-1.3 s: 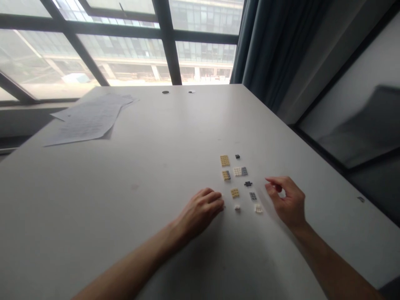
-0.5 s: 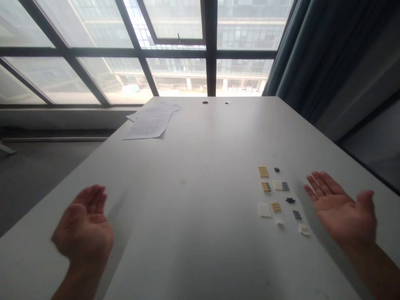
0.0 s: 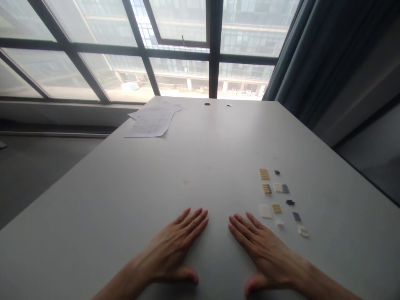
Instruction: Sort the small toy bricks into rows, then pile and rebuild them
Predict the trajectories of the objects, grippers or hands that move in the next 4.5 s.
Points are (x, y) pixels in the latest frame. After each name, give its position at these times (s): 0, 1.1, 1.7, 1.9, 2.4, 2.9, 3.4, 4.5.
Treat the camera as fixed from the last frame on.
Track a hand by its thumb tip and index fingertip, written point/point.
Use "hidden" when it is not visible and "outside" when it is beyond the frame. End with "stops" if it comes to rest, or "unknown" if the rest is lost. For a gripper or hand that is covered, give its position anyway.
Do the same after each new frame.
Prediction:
bunch of small toy bricks: (280, 199) (274, 191) (209, 173) (169, 192) (174, 203) (156, 197) (158, 195) (155, 185)
left hand: (198, 282)/(211, 222) (277, 251)/(270, 196) (217, 189)/(209, 163) (177, 207)/(170, 178) (181, 217)/(174, 186) (154, 202)/(156, 184) (167, 204)/(165, 183) (192, 225)/(191, 177)
right hand: (247, 291)/(229, 229) (272, 215)/(284, 189) (203, 179)/(206, 161) (162, 207)/(163, 176) (178, 230)/(180, 191) (150, 212)/(155, 180) (170, 199)/(168, 185) (278, 226)/(261, 179)

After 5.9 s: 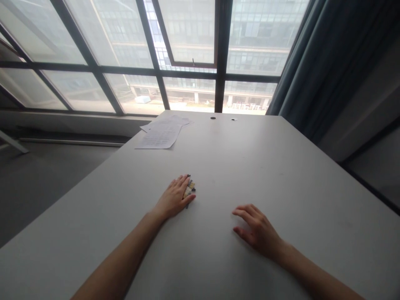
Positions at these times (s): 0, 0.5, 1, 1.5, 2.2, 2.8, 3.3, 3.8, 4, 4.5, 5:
bunch of small toy bricks: (189, 189) (220, 196) (226, 194) (223, 189) (223, 183) (232, 182) stops
wide tan toy brick: hidden hidden hidden hidden (208, 184) (208, 184) (225, 199) (223, 204) (224, 204) (232, 208) (231, 208)
left hand: (194, 195)/(191, 179) (217, 183)/(213, 172) (223, 188)/(227, 180) (222, 204)/(220, 181) (204, 188)/(208, 178) (206, 188)/(209, 179) (217, 195)/(221, 199) (217, 196)/(219, 206) (217, 196)/(219, 206) (229, 218)/(228, 206) (229, 218)/(230, 208)
right hand: (236, 228)/(233, 216) (215, 215)/(223, 183) (221, 205)/(224, 183) (222, 200)/(225, 178) (233, 197)/(231, 182) (234, 197)/(230, 188) (231, 202)/(227, 200) (231, 208)/(228, 208) (228, 212)/(227, 212) (234, 204)/(229, 200) (232, 210)/(231, 201)

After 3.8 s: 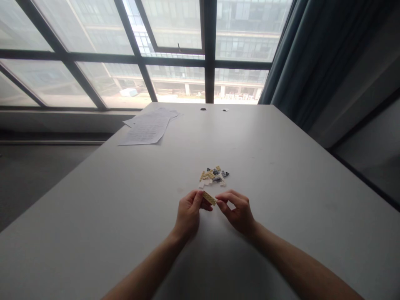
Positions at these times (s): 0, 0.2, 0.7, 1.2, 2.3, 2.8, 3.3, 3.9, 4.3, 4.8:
wide tan toy brick: (209, 198) (210, 199) (219, 202) (218, 202) (214, 202) (204, 204) (204, 201) stops
long thin tan toy brick: hidden hidden hidden hidden hidden (203, 175) (203, 175) (205, 175) (220, 191) (218, 193)
left hand: (205, 190)/(208, 200) (204, 190)/(207, 200) (218, 211)/(217, 199) (218, 211)/(219, 201) (215, 208)/(218, 195) (202, 208)/(208, 199) (197, 183)/(201, 174) (204, 182)/(207, 171) (219, 198)/(221, 184) (219, 199)/(217, 184)
right hand: (220, 202)/(217, 201) (217, 206)/(216, 205) (223, 197)/(218, 193) (221, 203)/(220, 195) (218, 202)/(216, 196) (221, 198)/(219, 192) (221, 196)/(218, 193) (222, 192)/(220, 188) (220, 192)/(216, 195) (221, 193)/(219, 188)

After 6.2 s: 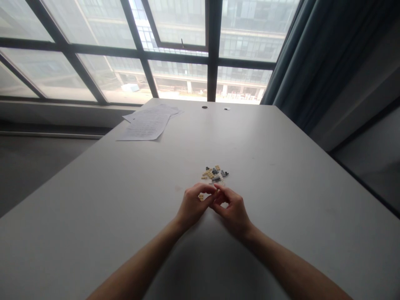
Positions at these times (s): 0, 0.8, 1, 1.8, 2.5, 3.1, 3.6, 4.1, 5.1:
long thin tan toy brick: (216, 193) (214, 196) (214, 197) (211, 203) (204, 203) stops
long thin tan toy brick: hidden hidden hidden hidden hidden hidden (205, 173) (204, 177) (212, 195)
left hand: (216, 195)/(215, 193) (218, 194)/(213, 192) (219, 195)/(212, 191) (199, 193)/(198, 184) (199, 210)/(202, 195) (199, 205)/(200, 189) (205, 172)/(204, 171) (200, 178)/(200, 179) (205, 198)/(208, 196)
right hand: (211, 204)/(214, 185) (213, 204)/(215, 184) (212, 204)/(215, 185) (209, 211)/(207, 192) (205, 210)/(205, 195) (208, 207)/(209, 191) (212, 201)/(210, 192) (217, 194)/(217, 184) (219, 191)/(217, 200)

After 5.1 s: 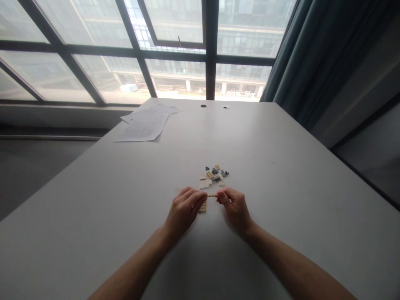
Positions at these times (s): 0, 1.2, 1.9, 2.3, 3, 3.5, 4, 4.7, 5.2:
long thin tan toy brick: (212, 196) (213, 196) (210, 199) (211, 199) (212, 199) (211, 204) stops
left hand: (204, 199)/(207, 197) (208, 206)/(210, 206) (209, 209)/(211, 208) (209, 210)/(211, 207) (204, 208)/(202, 192) (203, 213)/(206, 191) (204, 211)/(207, 194) (205, 211)/(207, 195) (198, 186)/(199, 179)
right hand: (219, 192)/(217, 201) (218, 194)/(218, 190) (210, 209)/(209, 189) (209, 211)/(209, 192) (211, 206)/(212, 193) (209, 213)/(209, 196) (211, 211)/(209, 197) (210, 212)/(208, 196) (218, 197)/(215, 187)

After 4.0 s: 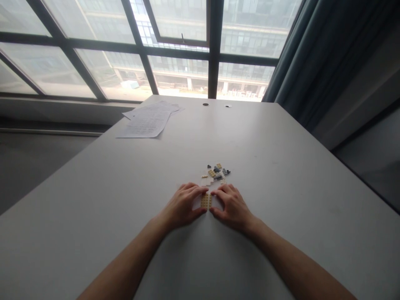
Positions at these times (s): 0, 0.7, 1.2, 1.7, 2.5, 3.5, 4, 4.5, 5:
white square toy plate: hidden hidden (206, 180) (206, 180) (206, 180) (206, 180) (205, 179) (198, 172) (214, 199)
left hand: (206, 209)/(208, 191) (207, 209)/(209, 193) (200, 184)/(201, 177) (202, 174)/(202, 175) (199, 173)/(204, 168) (206, 185)/(207, 177) (206, 183)/(208, 177) (192, 170)/(203, 173) (217, 206)/(215, 196)
right hand: (212, 209)/(211, 195) (211, 210)/(210, 194) (220, 195)/(217, 185) (221, 193)/(218, 185) stops

